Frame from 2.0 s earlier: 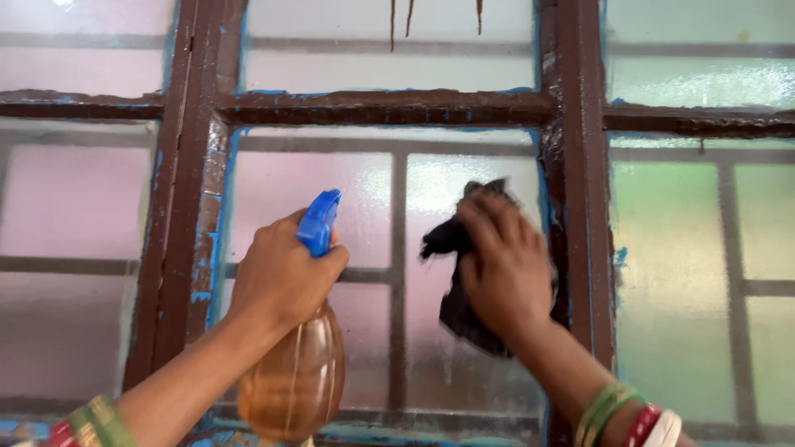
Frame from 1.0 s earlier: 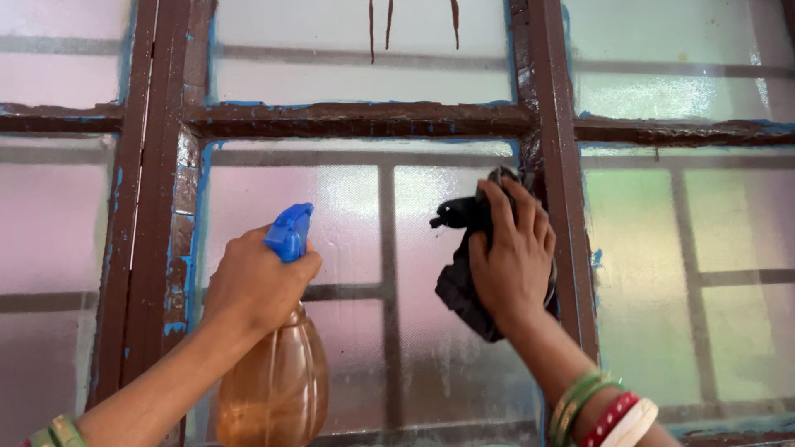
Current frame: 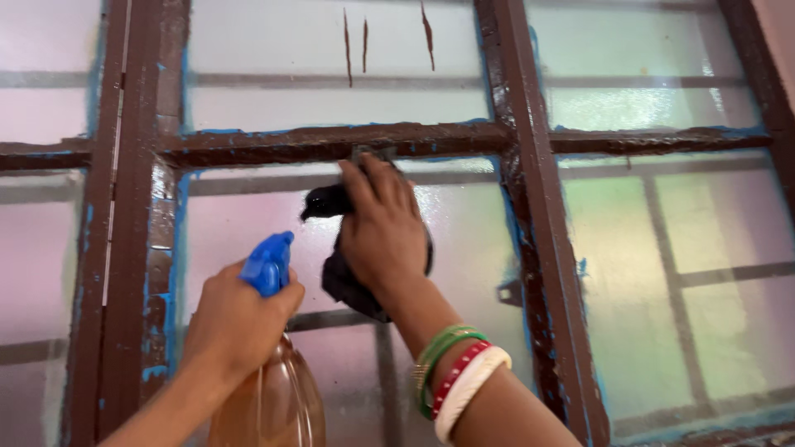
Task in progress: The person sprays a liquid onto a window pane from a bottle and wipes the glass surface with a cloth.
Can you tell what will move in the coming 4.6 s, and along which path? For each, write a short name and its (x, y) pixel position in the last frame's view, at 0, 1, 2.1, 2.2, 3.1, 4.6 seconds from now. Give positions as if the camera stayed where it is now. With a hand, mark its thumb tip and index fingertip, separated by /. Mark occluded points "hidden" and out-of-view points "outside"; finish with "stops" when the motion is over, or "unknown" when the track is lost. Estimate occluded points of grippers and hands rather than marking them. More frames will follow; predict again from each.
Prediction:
amber spray bottle with blue nozzle: (270, 370) (174, 388) (83, 401) (94, 401) (115, 443) outside
black cloth: (363, 236) (313, 251) (230, 245) (229, 260) (284, 272) (352, 360)
left hand: (294, 285)/(285, 301) (199, 292)/(198, 300) (119, 297)/(118, 298) (128, 297)/(127, 299) (169, 336)/(166, 338) (241, 354)/(237, 360)
right hand: (354, 214)/(347, 162) (307, 233)/(281, 189) (217, 227)/(196, 173) (217, 242)/(189, 192) (269, 265)/(231, 229) (331, 363)/(285, 341)

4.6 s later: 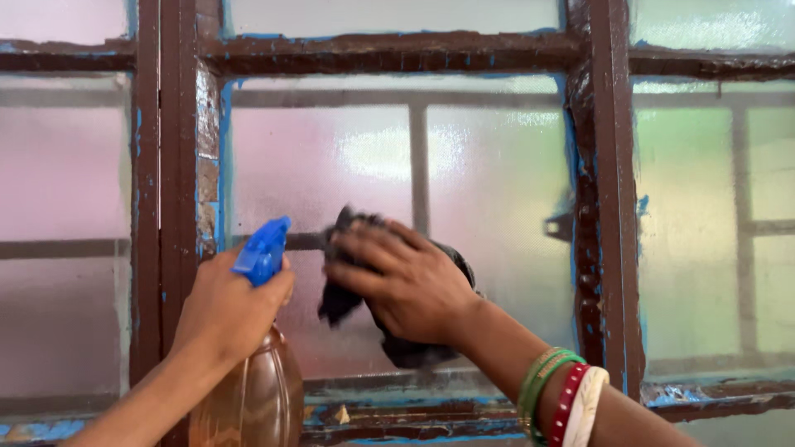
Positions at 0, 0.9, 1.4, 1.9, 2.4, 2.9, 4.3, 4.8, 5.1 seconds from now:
amber spray bottle with blue nozzle: (255, 359) (303, 400) (346, 394) (331, 389) (285, 391) (240, 393) (209, 387) (213, 392) (215, 390)
black cloth: (391, 288) (468, 240) (484, 296) (472, 317) (397, 288) (387, 218) (342, 301) (346, 224) (345, 273)
left hand: (287, 274)/(282, 280) (352, 307)/(339, 315) (383, 310)/(377, 315) (365, 308)/(360, 315) (311, 309)/(308, 312) (271, 309)/(265, 312) (239, 296)/(242, 298) stops
right hand: (371, 289)/(328, 265) (460, 229)/(439, 182) (481, 299)/(442, 260) (460, 322)/(427, 287) (379, 289)/(343, 254) (374, 203)/(354, 155) (319, 304)/(275, 271) (321, 222)/(291, 174) (324, 276)/(279, 239)

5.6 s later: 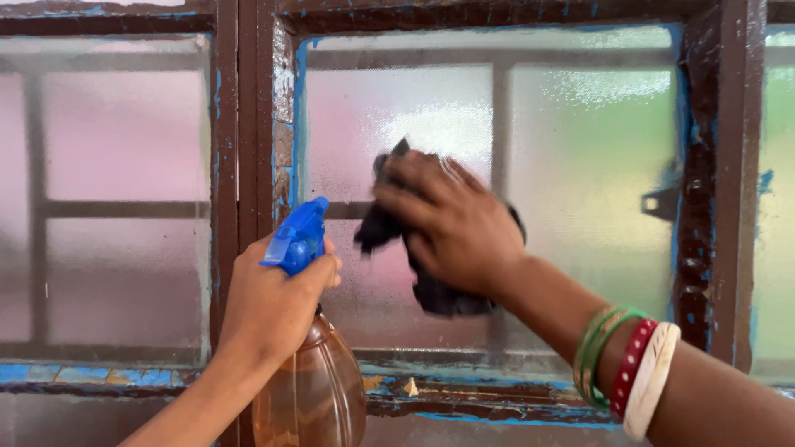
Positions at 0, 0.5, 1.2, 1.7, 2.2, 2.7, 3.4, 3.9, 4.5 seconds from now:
amber spray bottle with blue nozzle: (308, 345) (319, 349) (332, 352) (337, 354) (323, 346) (285, 359) (288, 364) (311, 368) (420, 374)
black cloth: (435, 231) (464, 187) (475, 212) (499, 201) (445, 316) (397, 282) (380, 316) (426, 250) (566, 278)
left hand: (331, 261)/(333, 265) (343, 264)/(342, 266) (354, 274)/(350, 273) (361, 274)/(358, 278) (343, 266)/(339, 270) (312, 279)/(306, 284) (307, 286)/(302, 286) (324, 294)/(325, 289) (439, 300)/(437, 299)
right hand: (414, 232)/(379, 184) (447, 176)/(425, 122) (453, 205)/(431, 150) (476, 204)/(452, 149) (422, 319)/(376, 294) (375, 284)/(328, 254) (355, 317)/(304, 279) (410, 248)/(378, 205) (558, 277)/(541, 221)

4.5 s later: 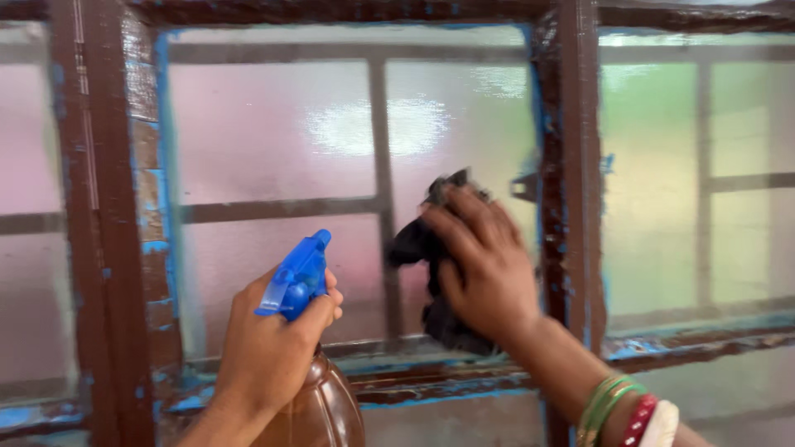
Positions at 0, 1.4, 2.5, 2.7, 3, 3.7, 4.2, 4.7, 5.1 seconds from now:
amber spray bottle with blue nozzle: (313, 371) (331, 421) (265, 436) (309, 427) (318, 439) outside outside outside outside
black cloth: (453, 263) (419, 279) (426, 284) (407, 307) (434, 247) (471, 312) (480, 327) (492, 389) (429, 393)
left hand: (330, 296)/(331, 295) (341, 333)/(351, 324) (307, 331)/(317, 333) (335, 328)/(339, 332) (337, 318)/(342, 325) (332, 319)/(341, 335) (345, 364)/(351, 379) (323, 421)/(327, 435) (332, 431)/(337, 441)
right hand: (448, 262)/(426, 211) (410, 276)/(371, 234) (422, 267)/(412, 212) (407, 290)/(400, 230) (425, 232)/(420, 174) (459, 287)/(474, 230) (461, 311)/(466, 245) (481, 371)/(493, 310) (421, 386)/(401, 327)

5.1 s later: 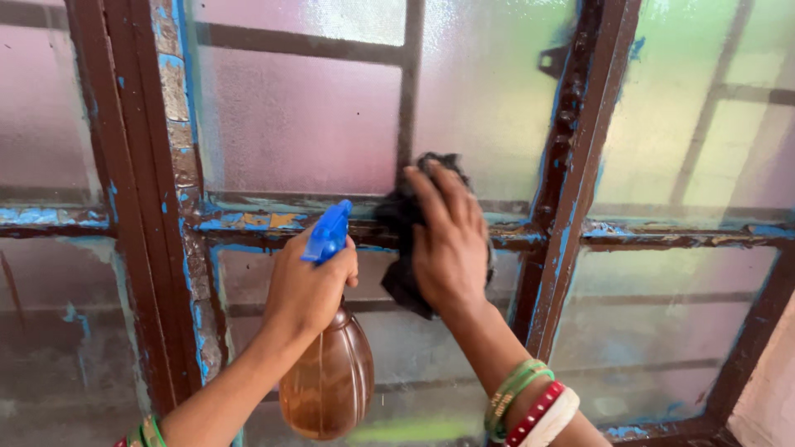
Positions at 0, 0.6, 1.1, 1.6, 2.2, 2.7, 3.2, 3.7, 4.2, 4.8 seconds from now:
amber spray bottle with blue nozzle: (328, 332) (349, 354) (398, 377) (478, 411) outside (683, 444) (679, 432) (681, 418) (681, 418) hidden
black cloth: (430, 236) (438, 280) (462, 320) (512, 359) outside outside (709, 443) (681, 348) (554, 256) (391, 120)
left hand: (347, 251)/(350, 262) (361, 293)/(362, 293) (400, 323)/(401, 321) (467, 359)/(469, 354) (633, 426)/(628, 419) (655, 431)/(637, 399) (661, 439)/(621, 379) (600, 418)/(591, 328) (500, 267)/(505, 214) (317, 139)/(293, 62)
right hand: (423, 232)/(414, 176) (435, 282)/(424, 230) (456, 321)/(447, 269) (509, 354)/(511, 299) (670, 433)/(676, 380) (698, 439)/(712, 396) (705, 424)/(719, 384) (670, 339)/(673, 293) (549, 248)/(563, 195) (381, 107)/(354, 44)

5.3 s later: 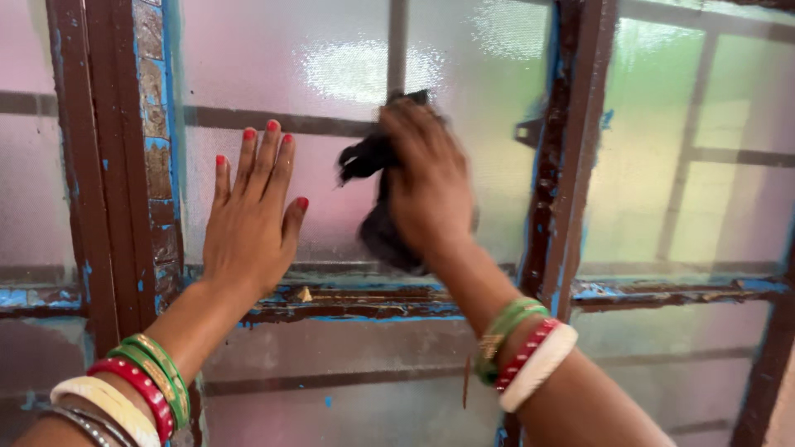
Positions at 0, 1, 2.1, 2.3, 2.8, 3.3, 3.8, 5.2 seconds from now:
black cloth: (404, 181) (389, 192) (424, 255) (388, 238) (348, 236) (295, 220) (283, 201) (231, 180)
left hand: (301, 200)/(285, 138) (304, 223)/(283, 163) (297, 228)/(279, 170) (297, 227)/(278, 170) (291, 236)/(279, 177) (293, 257)/(243, 190) (316, 227)/(282, 152) (255, 206)/(286, 145)
right hand: (397, 171)/(388, 115) (381, 177)/(376, 124) (425, 237)/(452, 184) (377, 229)/(365, 174) (333, 225)/(309, 174) (252, 184)/(289, 129) (339, 135)/(327, 81) (343, 149)/(330, 97)

